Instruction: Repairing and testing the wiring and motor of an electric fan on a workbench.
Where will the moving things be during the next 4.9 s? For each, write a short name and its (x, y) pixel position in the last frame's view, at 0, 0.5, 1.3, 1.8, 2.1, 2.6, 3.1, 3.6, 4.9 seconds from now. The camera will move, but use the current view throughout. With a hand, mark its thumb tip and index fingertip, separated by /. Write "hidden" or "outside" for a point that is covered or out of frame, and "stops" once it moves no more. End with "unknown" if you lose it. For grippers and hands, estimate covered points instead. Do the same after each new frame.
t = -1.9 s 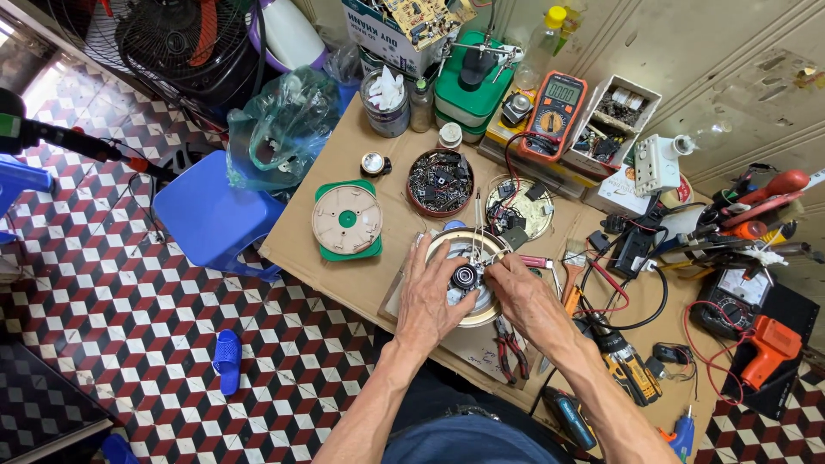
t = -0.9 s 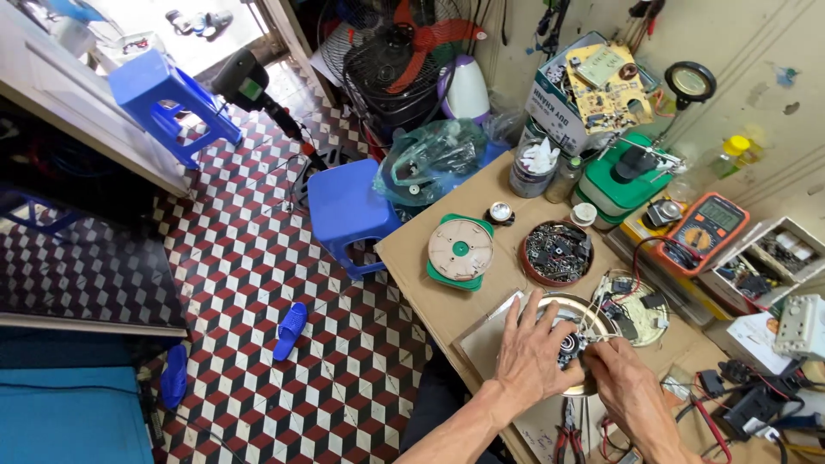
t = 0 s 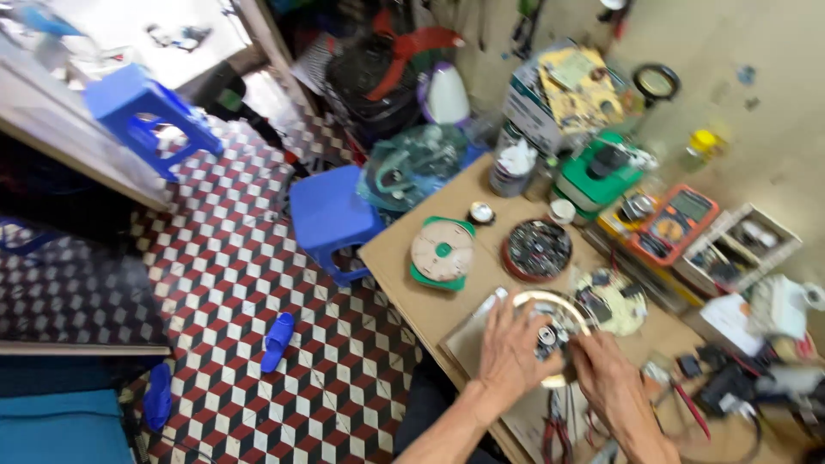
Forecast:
round metal appliance body with white wires: (545, 338) (548, 331) (559, 337) (575, 332) (562, 331) (559, 340) stops
orange-handled knife: hidden (618, 433) (618, 403) (730, 422) (679, 420) (623, 402) (610, 365) (607, 340) (608, 329)
left hand: (557, 356)/(547, 319) (559, 347)/(546, 319) (567, 358)/(552, 325) (559, 330)/(546, 308) (578, 312)/(593, 309) (571, 316)/(573, 314) (553, 320)/(562, 317) stops
right hand: (576, 353)/(573, 340) (639, 418)/(636, 428) (626, 418)/(643, 411) (747, 428)/(745, 419) (702, 439)/(726, 438) (639, 418)/(663, 423) (621, 376)/(643, 375) (609, 351)/(634, 344) (600, 340)/(613, 337)

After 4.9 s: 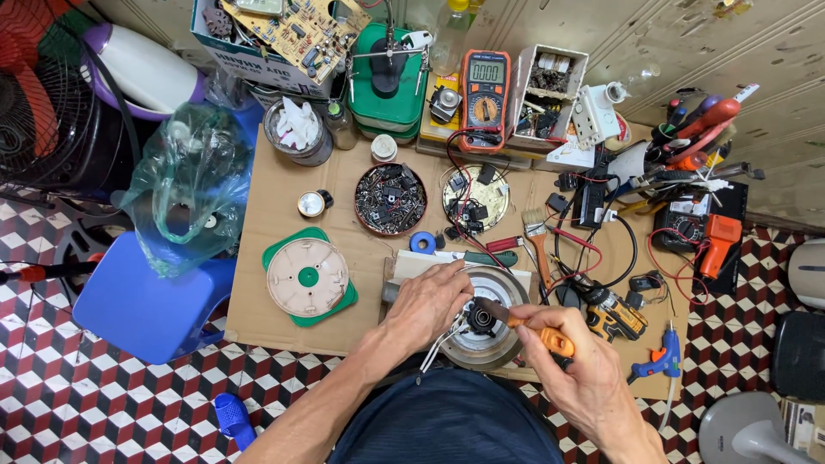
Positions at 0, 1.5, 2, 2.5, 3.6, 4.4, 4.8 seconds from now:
round metal appliance body with white wires: (481, 317) (492, 329) (485, 331) (487, 332) (489, 330) (486, 334) (483, 328)
orange-handled knife: (525, 326) (551, 263) (544, 243) stops
left hand: (466, 299)/(464, 291) (458, 317)/(447, 296) (447, 337)/(441, 327) (450, 339)/(440, 335) (458, 339)/(452, 329) (450, 351)/(445, 345) (448, 350)/(442, 342)
right hand: (523, 335)/(531, 323) (562, 298)/(577, 277) (496, 343)/(504, 312) (497, 343)/(504, 309) (498, 338)/(503, 304) (480, 370)/(476, 346) (477, 367)/(472, 346)

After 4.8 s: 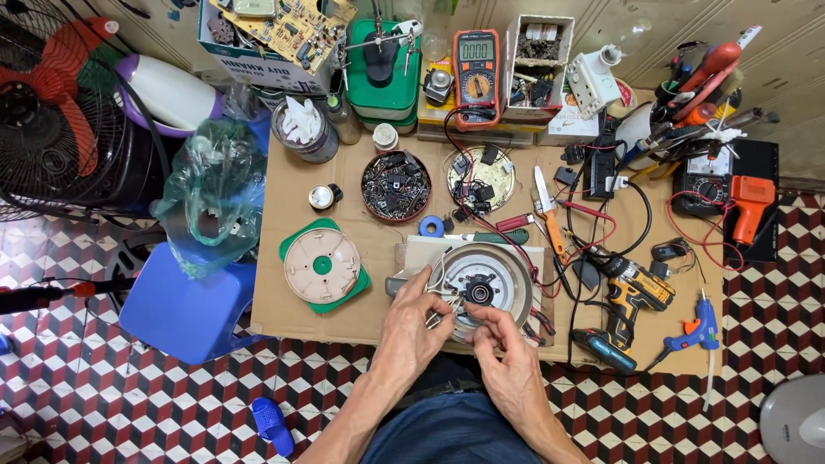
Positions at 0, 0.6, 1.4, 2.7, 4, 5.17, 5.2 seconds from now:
round metal appliance body with white wires: (480, 291) (477, 288) (491, 300) (481, 299) (482, 317) (477, 309) (476, 310)
red and black needle-nose pliers: (541, 322) (541, 322) (541, 322) (544, 367) (504, 364) (506, 352) (506, 352)
left hand: (449, 318)/(443, 311) (445, 315)/(441, 309) (406, 346)/(404, 359) (454, 298)/(406, 267) (461, 303)/(434, 290) (456, 298)/(432, 289) (455, 298)/(431, 288)
right hand: (477, 331)/(472, 312) (463, 335)/(464, 305) (571, 339)/(569, 336) (547, 378)/(533, 388) (509, 367)/(496, 380) (510, 348)/(515, 376) (510, 347)/(515, 376)

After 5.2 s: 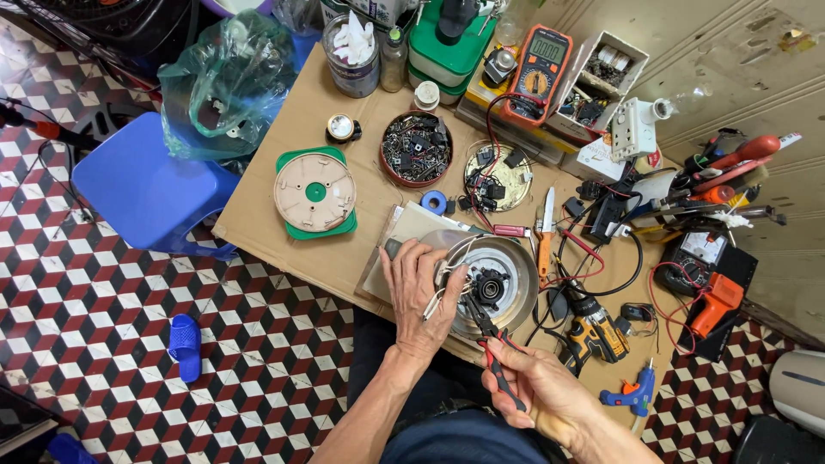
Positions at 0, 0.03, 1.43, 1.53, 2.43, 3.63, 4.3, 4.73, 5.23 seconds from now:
round metal appliance body with white wires: (489, 286) (488, 286) (474, 273) (474, 273) (464, 284) (480, 304) (481, 312) (484, 317) (489, 326)
red and black needle-nose pliers: (491, 343) (491, 343) (490, 289) (503, 296) (580, 303) (500, 365) (508, 371) (509, 374) (514, 383)
left hand: (465, 272)/(444, 254) (465, 271)/(444, 253) (452, 249)/(436, 237) (449, 245)/(437, 233) (413, 269)/(408, 247) (443, 267)/(449, 250) (448, 277)/(457, 259) (449, 283)/(458, 265) (454, 295)/(462, 277)
right hand: (498, 340)/(492, 368) (498, 339)/(493, 368) (536, 303)/(522, 262) (549, 304)/(539, 268) (576, 313)/(558, 321) (503, 366)/(489, 382) (513, 370)/(498, 386) (513, 372)/(499, 391) (519, 381)/(505, 399)

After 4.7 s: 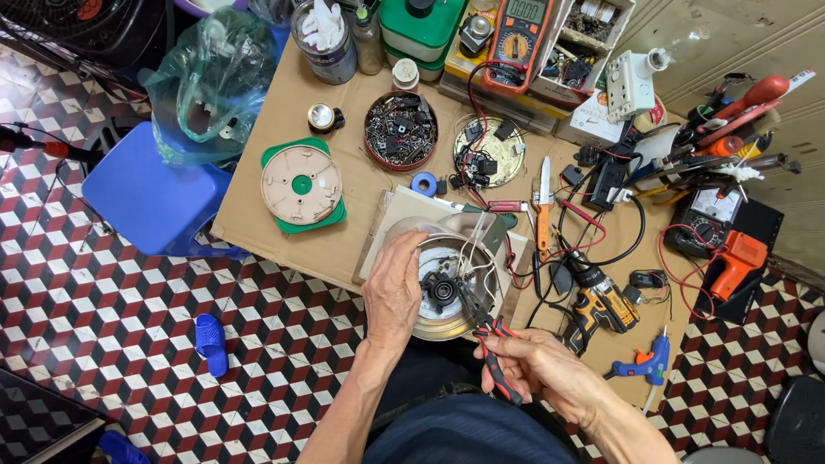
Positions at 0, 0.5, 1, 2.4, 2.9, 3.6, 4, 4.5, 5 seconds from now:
round metal appliance body with white wires: (443, 282) (450, 290) (452, 294) (436, 263) (431, 254) (436, 247) (428, 242) (429, 253) (432, 255)
red and black needle-nose pliers: (489, 338) (494, 347) (499, 352) (482, 278) (488, 291) (488, 288) (489, 302) stops
metal tweezers: (500, 274) (500, 274) (500, 274) (500, 274) (500, 274) (500, 274) (500, 274) (497, 263) (546, 290)
left hand: (417, 252)/(424, 233) (423, 264)/(429, 245) (426, 268)/(432, 249) (418, 229)/(425, 211) (415, 210)/(420, 192) (453, 261)/(455, 243) (453, 257)/(449, 249) (449, 266)/(447, 260) (450, 278)/(450, 267)
right hand: (491, 336)/(479, 355) (497, 344)/(485, 363) (500, 347)/(489, 366) (512, 297)/(524, 293) (540, 308)/(526, 257) (481, 302)/(497, 283) (506, 269)/(512, 266) (502, 270)/(512, 268) (530, 287)/(523, 285)

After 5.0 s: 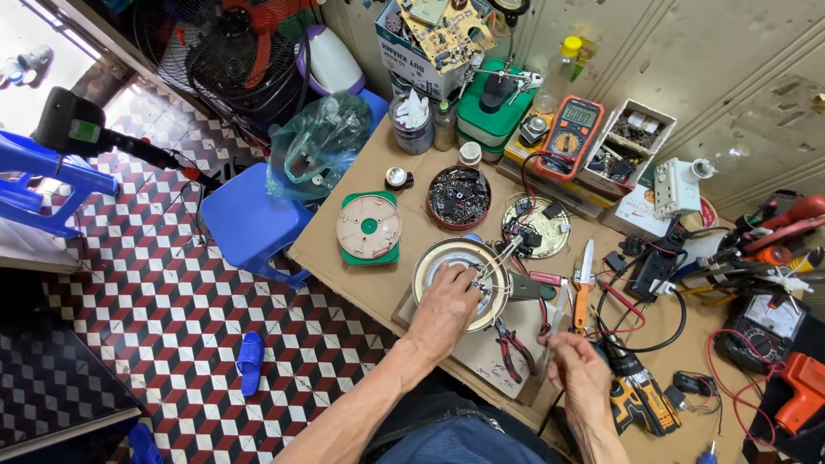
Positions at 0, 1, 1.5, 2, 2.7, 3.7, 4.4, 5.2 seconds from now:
metal tweezers: (556, 322) (540, 309) (534, 320) (533, 321) (534, 315) (533, 318) stops
left hand: (474, 308)/(476, 298) (467, 317)/(475, 303) (465, 314)/(467, 301) (464, 311)/(469, 297) stops
right hand: (550, 342)/(543, 341) (511, 325)/(524, 305) (503, 334)/(521, 322) stops

